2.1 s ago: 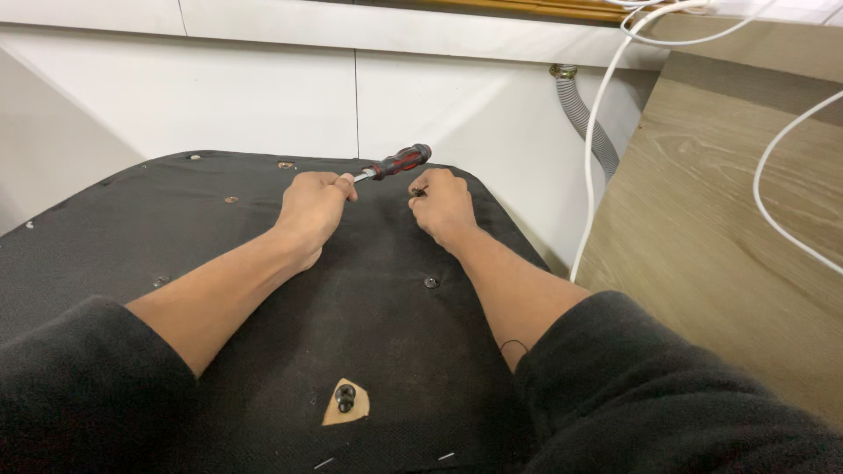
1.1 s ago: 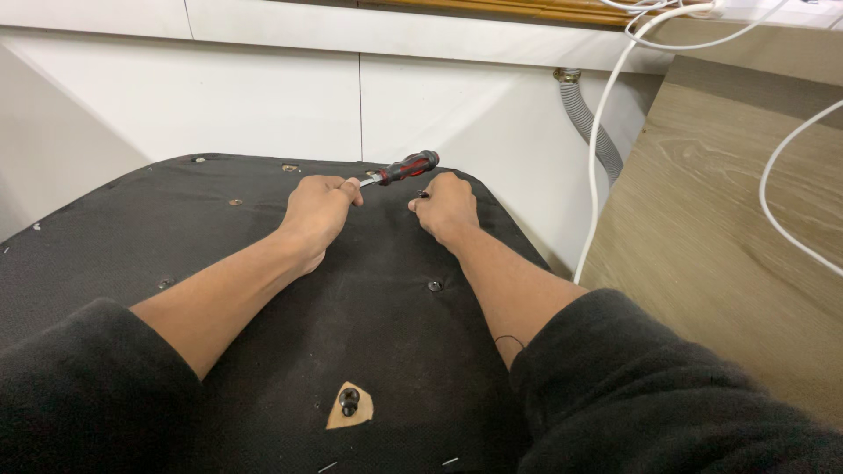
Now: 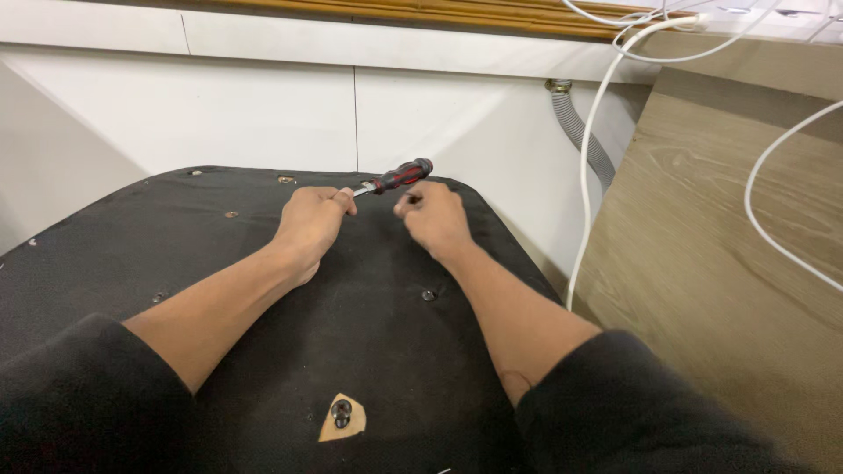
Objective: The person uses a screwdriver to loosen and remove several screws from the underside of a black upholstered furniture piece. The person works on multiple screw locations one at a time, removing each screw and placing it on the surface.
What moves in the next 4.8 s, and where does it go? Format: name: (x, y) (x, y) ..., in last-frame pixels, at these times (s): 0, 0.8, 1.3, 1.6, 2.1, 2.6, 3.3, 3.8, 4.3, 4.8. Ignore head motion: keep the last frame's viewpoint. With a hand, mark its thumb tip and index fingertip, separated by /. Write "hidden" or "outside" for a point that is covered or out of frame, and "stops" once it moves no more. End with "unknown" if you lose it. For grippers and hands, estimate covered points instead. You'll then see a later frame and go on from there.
red and black screwdriver: (382, 183) (378, 146) (379, 128) (381, 134) (359, 133) (378, 154) (369, 151) stops
black bolt: (414, 200) (357, 245) stops
small silver screw: hidden hidden (400, 200) (420, 215) (409, 211) (408, 206) stops
left hand: (348, 193)/(350, 222) (344, 175)/(351, 191) (351, 166)/(368, 186) (355, 176)/(382, 180) (356, 167)/(351, 186) (365, 175)/(363, 201) (356, 171)/(355, 196) stops
right hand: (398, 206)/(404, 207) (333, 226)/(338, 208) (407, 195)/(411, 189) (426, 207)/(431, 202) (408, 202)/(411, 198) (403, 209)/(413, 205) (400, 216)/(423, 217) (398, 214)/(413, 218) (400, 214)/(413, 217) (401, 215)/(419, 223)

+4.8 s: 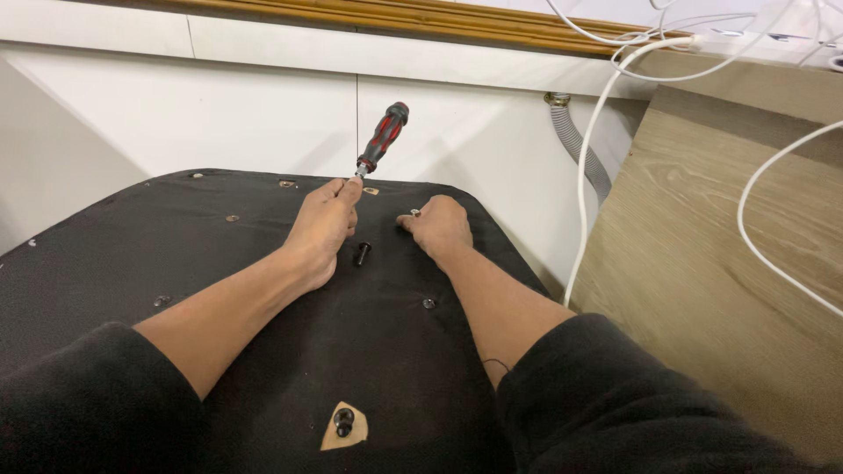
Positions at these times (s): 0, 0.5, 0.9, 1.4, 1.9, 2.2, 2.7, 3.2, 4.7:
right hand: (401, 224)/(419, 231) (403, 222)/(418, 223) (400, 216)/(411, 220) (397, 215)/(413, 226) (391, 215)/(412, 216) (396, 215)/(414, 219) (391, 215)/(412, 208) (392, 217)/(414, 230) (411, 192)/(420, 210)

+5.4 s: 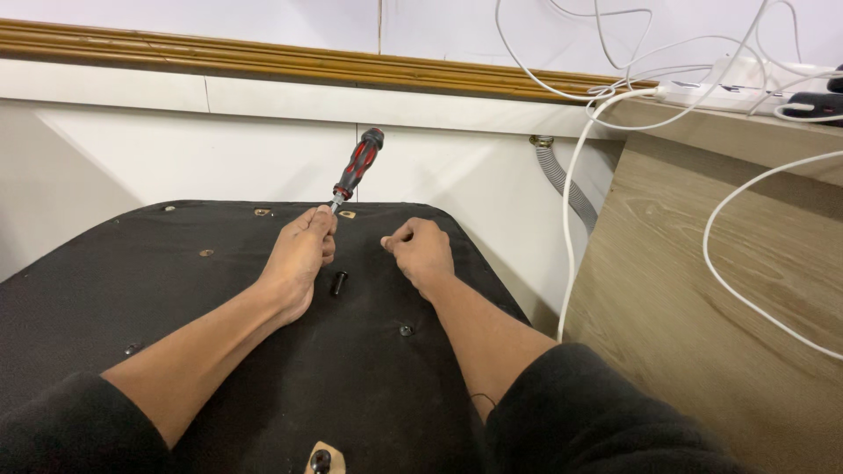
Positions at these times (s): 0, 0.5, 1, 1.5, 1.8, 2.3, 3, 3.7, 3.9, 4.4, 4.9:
red and black screwdriver: (344, 188) (335, 170) (392, 188) (419, 175) (402, 174) (391, 177) (387, 181) stops
small silver screw: (387, 244) (387, 251) (387, 251) (381, 255) stops
left hand: (325, 208)/(332, 234) (318, 200)/(332, 226) (370, 212)/(377, 241) (378, 256)/(378, 245) (379, 250)/(376, 243) (390, 248)/(383, 243) (372, 252)/(382, 248) (380, 248)/(381, 254) (376, 250)/(382, 248) (377, 251)/(385, 247) (389, 251)/(389, 253)
right hand: (385, 241)/(394, 247) (389, 218)/(394, 231) (375, 204)/(367, 213) (404, 195)/(401, 194) (391, 198)/(388, 193) (380, 209)/(384, 211) (375, 211)/(371, 215) (377, 214)/(383, 223) (375, 209)/(371, 216) (375, 206)/(374, 213) (375, 212)/(384, 221)

